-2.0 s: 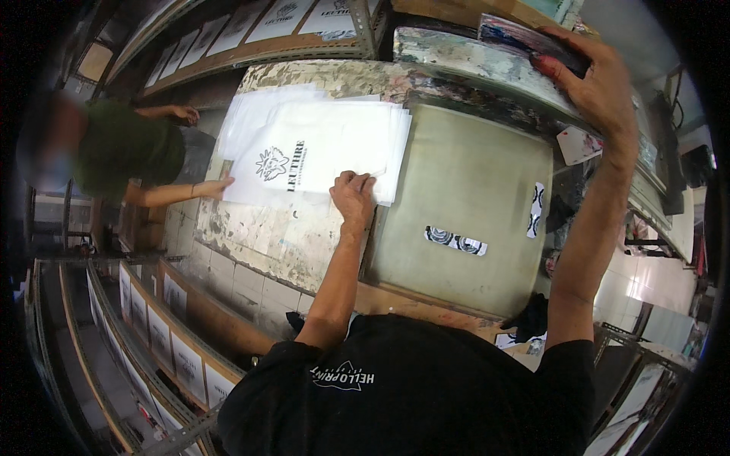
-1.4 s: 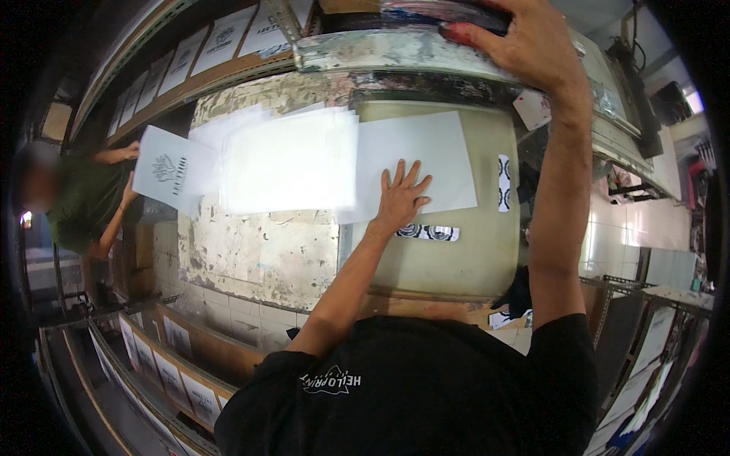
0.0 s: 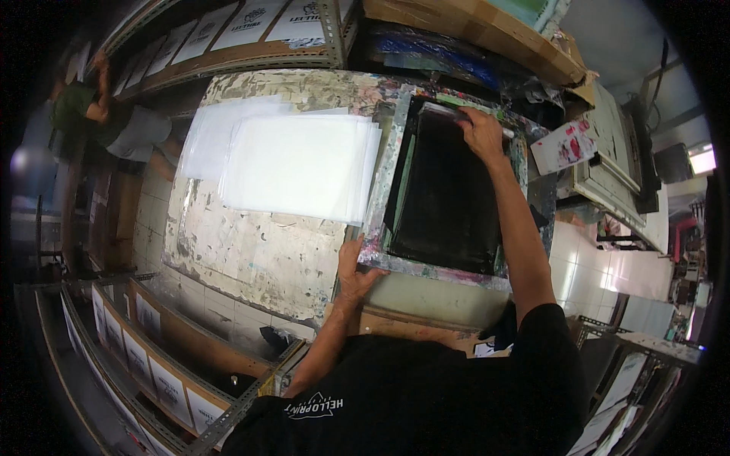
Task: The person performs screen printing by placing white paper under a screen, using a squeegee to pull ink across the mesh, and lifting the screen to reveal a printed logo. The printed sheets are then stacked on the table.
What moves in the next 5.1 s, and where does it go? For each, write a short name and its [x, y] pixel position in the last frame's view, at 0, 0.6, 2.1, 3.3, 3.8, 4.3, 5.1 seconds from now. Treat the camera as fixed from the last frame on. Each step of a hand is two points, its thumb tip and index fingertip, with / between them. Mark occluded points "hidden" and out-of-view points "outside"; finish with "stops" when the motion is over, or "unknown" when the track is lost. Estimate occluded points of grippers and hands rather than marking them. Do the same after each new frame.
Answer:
ink-stained screen printing frame: [447, 188] [451, 187] [455, 189] [489, 92] [488, 91] [485, 97] [493, 112]
ink-stained squeegee: [465, 120] [451, 246] [460, 236] [511, 51] [510, 51] [512, 57] [510, 69]
white sheet: hidden hidden hidden [323, 187] [235, 217] stops
white sheet: [299, 165] [299, 165] [299, 165] hidden [300, 167] [366, 197] [441, 204]
left hand: [388, 272]/[364, 237] [389, 270]/[364, 235] [383, 262]/[359, 236] [252, 217]/[250, 218] [337, 199]/[330, 192] [404, 228]/[404, 209] [463, 255]/[473, 232]
right hand: [461, 124]/[461, 111] [446, 250]/[443, 232] [452, 240]/[444, 217] [516, 71]/[526, 43] [524, 73]/[531, 38] [520, 78]/[533, 53] [520, 88]/[532, 66]

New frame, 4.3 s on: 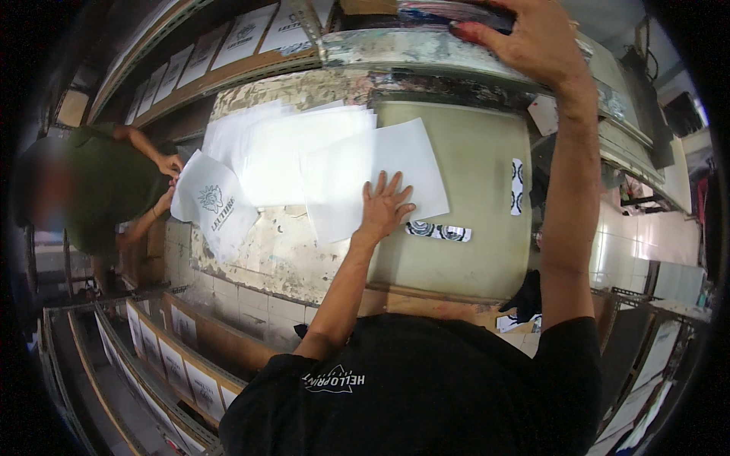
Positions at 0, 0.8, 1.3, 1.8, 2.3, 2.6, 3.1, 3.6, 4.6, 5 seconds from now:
ink-stained screen printing frame: [439, 57] [450, 69] [452, 158] [452, 161] [449, 161] [450, 156] [454, 64] [468, 42] [463, 48] [452, 47]
ink-stained squeegee: [454, 14] [455, 26] [454, 201] [459, 145] [462, 123] [461, 203] [460, 30] outside outside outside
white sheet: [372, 180] [444, 176] hidden hidden hidden hidden [445, 177] [378, 158] [216, 200] [216, 200]
white sheet: [291, 150] [291, 150] [291, 150] [291, 150] [291, 150] [291, 150] [291, 150] [291, 150] [323, 159] [422, 162]
left hand: [413, 206]/[411, 188] [474, 225]/[481, 201] [399, 244]/[369, 204] [400, 252]/[375, 218] [403, 248]/[375, 215] [405, 236]/[371, 206] [392, 200]/[371, 191] [306, 188]/[310, 187] [375, 183]/[371, 173] [446, 198]/[448, 178]
right hand: [463, 30]/[477, 6] [465, 39]/[481, 18] [451, 208]/[445, 181] [457, 156]/[450, 124] [462, 128]/[449, 110] [460, 206]/[449, 183] [450, 53]/[461, 14] [439, 7]/outside [459, 13]/outside [439, 14]/outside

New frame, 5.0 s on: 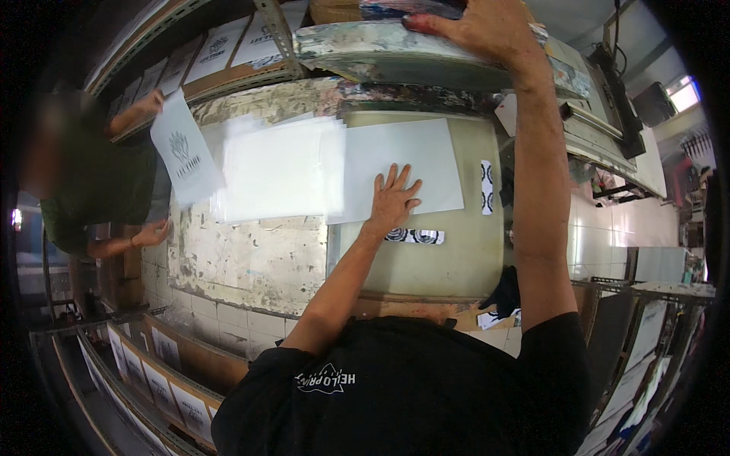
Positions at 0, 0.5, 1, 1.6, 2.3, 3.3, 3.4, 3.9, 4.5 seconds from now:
ink-stained screen printing frame: [422, 55] [434, 58] [426, 149] [423, 163] [422, 164] [417, 64] stops
ink-stained squeegee: [416, 9] [423, 14] [429, 175] [427, 174] [427, 130] [425, 26] stops
white sheet: [394, 169] [415, 181] [409, 226] hidden hidden [417, 181] [390, 183] [258, 210] [188, 208]
white sheet: [277, 171] [277, 171] [277, 171] [277, 171] [277, 171] [277, 171] [277, 171] [277, 171] [297, 176]
left hand: [419, 203]/[420, 184] [442, 223]/[447, 203] [378, 213]/[330, 172] [374, 257]/[350, 228] [376, 257]/[348, 228] [356, 199]/[352, 201] [324, 196]/[325, 196] [222, 232]/[211, 237] [350, 187]/[347, 182]
right hand: [410, 23]/[433, 1] [416, 27]/[438, 4] [431, 187]/[423, 160] [424, 187]/[415, 155] [424, 135]/[412, 119] [426, 44]/[438, 11] [428, 43]/[437, 11] [432, 48]/[441, 16] [431, 45]/[443, 12]

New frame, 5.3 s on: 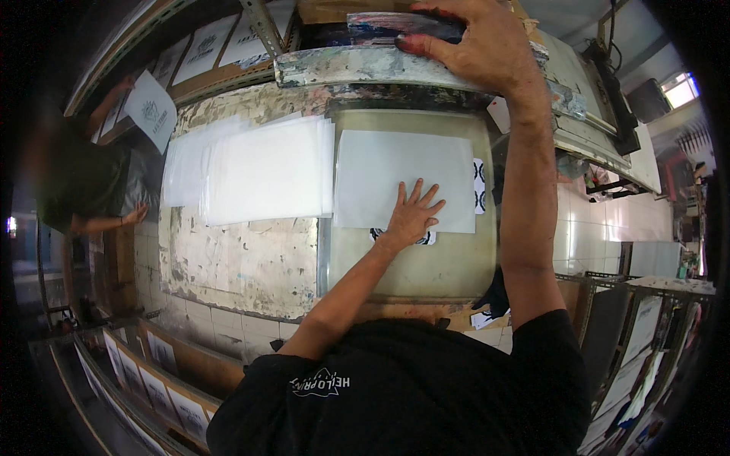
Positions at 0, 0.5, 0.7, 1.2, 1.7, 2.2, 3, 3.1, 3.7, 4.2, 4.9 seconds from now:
ink-stained screen printing frame: [411, 71] [406, 90] [409, 141] [411, 167] [408, 166] [409, 159] [406, 67] [406, 66] [397, 72] [399, 66] [411, 71]
ink-stained squeegee: [408, 28] [407, 55] [414, 154] [412, 204] [410, 89] [424, 178] [413, 26] [411, 24] [417, 31] [413, 27] [409, 28]
white sheet: [405, 182] [399, 184] [400, 224] hidden hidden hidden [410, 181] [405, 180] [254, 217] [172, 217] [172, 217]
white sheet: [269, 171] [269, 171] [269, 171] [269, 171] [269, 171] [269, 171] [269, 171] [269, 171] [269, 171] [255, 178] [396, 171]
left hand: [435, 221]/[443, 202] [433, 217]/[432, 186] [374, 213]/[314, 170] [363, 258]/[337, 230] [366, 261]/[339, 230] [365, 255]/[333, 228] [348, 202]/[344, 202] [341, 198]/[338, 199] [213, 241]/[197, 247] [293, 187]/[292, 186] [426, 204]/[431, 184]
right hand: [406, 42]/[426, 11] [413, 78]/[418, 37] [421, 171]/[419, 135] [410, 216]/[399, 184] [416, 94]/[407, 72] [420, 183]/[407, 166] [415, 45]/[427, 12] [415, 43]/[427, 10] [425, 49]/[432, 13] [419, 44]/[428, 8] [414, 45]/[433, 14]

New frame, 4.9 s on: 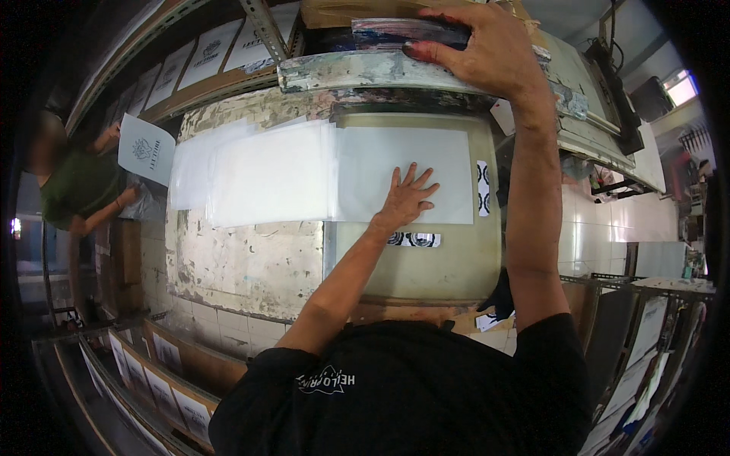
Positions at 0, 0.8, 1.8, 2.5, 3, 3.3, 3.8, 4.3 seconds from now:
ink-stained screen printing frame: [413, 75] [420, 133] [410, 170] [413, 162] [406, 88] [408, 57] [404, 62] [404, 62]
ink-stained squeegee: [411, 33] [413, 105] [417, 104] [426, 200] [412, 52] [411, 17] stops
white sheet: [401, 174] [414, 200] hidden hidden [410, 183] [409, 183] [270, 205] [231, 233]
left hand: [431, 207]/[437, 187] [390, 206]/[344, 159] [369, 264]/[346, 235] [366, 254]/[337, 229] [348, 206]/[329, 197] [347, 202]/[344, 205] [211, 241]/[211, 242] [313, 202]/[309, 199]
right hand: [415, 50]/[434, 18] [419, 133]/[426, 87] [415, 116]/[407, 91] [423, 208]/[408, 186] [417, 75]/[426, 35] [421, 29]/[428, 2] stops

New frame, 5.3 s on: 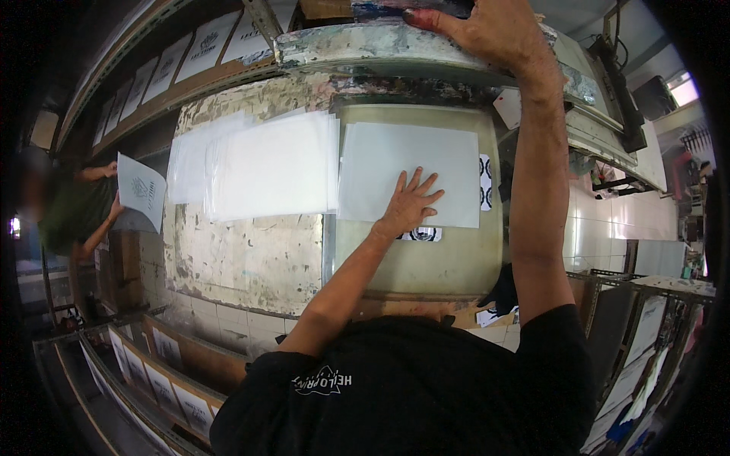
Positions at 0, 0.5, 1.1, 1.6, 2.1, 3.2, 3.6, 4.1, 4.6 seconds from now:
ink-stained screen printing frame: [411, 51] [407, 89] [415, 158] [413, 163] [414, 159] [417, 55] [409, 59] [408, 59] [402, 55]
ink-stained squeegee: [411, 10] [407, 51] [419, 210] [419, 91] [423, 142] [412, 9] [420, 10] [418, 10] [411, 7]
white sheet: [408, 174] [406, 179] hidden hidden hidden [403, 171] [263, 187] [203, 225] [203, 225]
left hand: [434, 213]/[441, 192] [426, 206]/[398, 156] [367, 254]/[342, 222] [369, 258]/[344, 226] [370, 254]/[339, 226] [333, 190]/[332, 192] [214, 230]/[214, 227] [314, 195]/[307, 194] [298, 180]/[296, 182]
right hand: [414, 17]/outside [420, 70]/[422, 29] [415, 226]/[404, 196] [419, 100]/[411, 76] [421, 146]/[407, 130] [415, 24]/outside [437, 28]/outside [430, 29]/outside [421, 27]/outside

